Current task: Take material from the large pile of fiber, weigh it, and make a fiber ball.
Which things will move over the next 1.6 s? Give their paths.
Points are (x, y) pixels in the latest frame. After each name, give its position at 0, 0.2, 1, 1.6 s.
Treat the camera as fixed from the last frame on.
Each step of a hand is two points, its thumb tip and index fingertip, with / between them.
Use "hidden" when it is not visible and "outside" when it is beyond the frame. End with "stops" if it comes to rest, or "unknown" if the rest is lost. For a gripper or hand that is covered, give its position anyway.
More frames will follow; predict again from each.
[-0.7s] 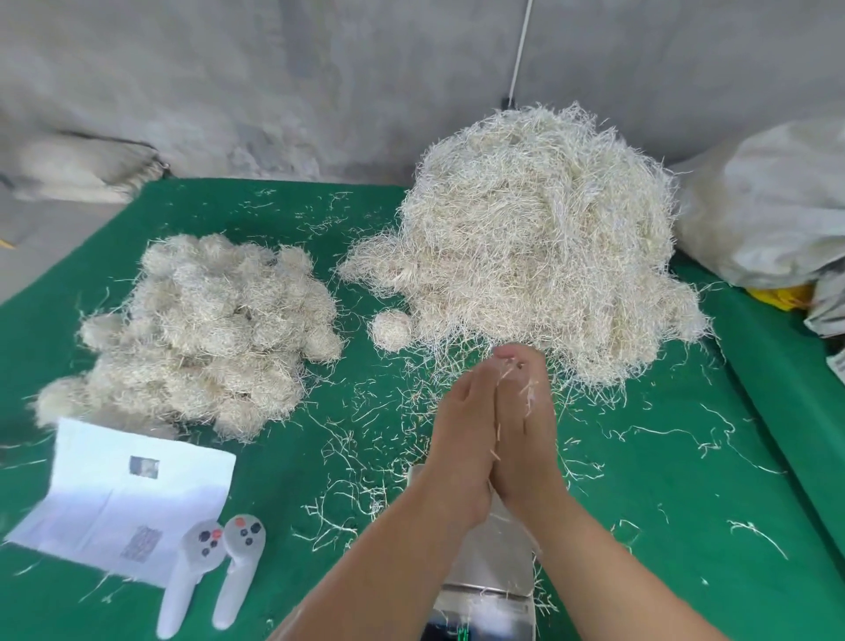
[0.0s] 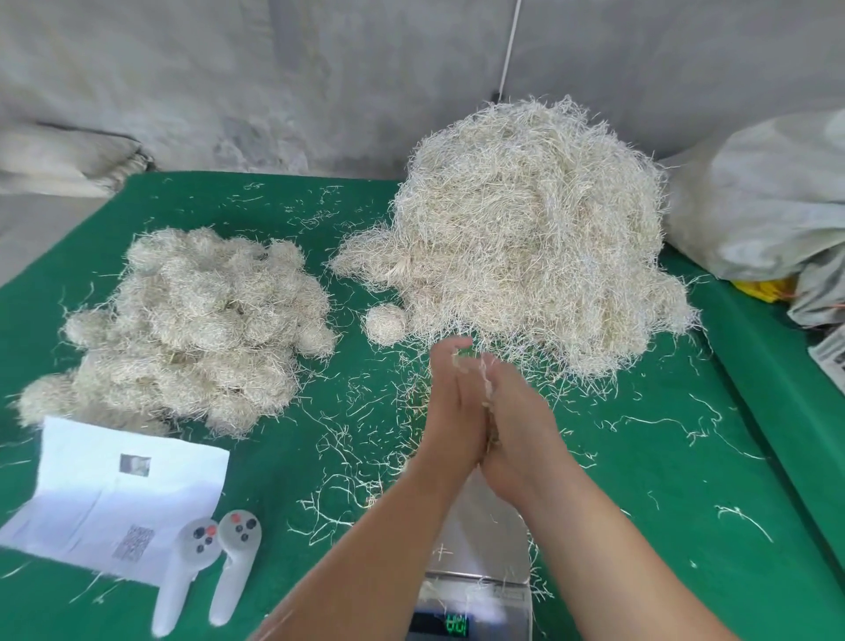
small wad of pale fiber: (481, 383) (490, 384) (480, 340) (504, 343)
left hand: (469, 355)/(486, 342) (493, 353)/(483, 317) (484, 310)/(489, 302) (515, 316)/(505, 297)
right hand: (479, 363)/(457, 368) (497, 340)/(470, 369) (493, 314)/(460, 334) (522, 296)/(495, 327)

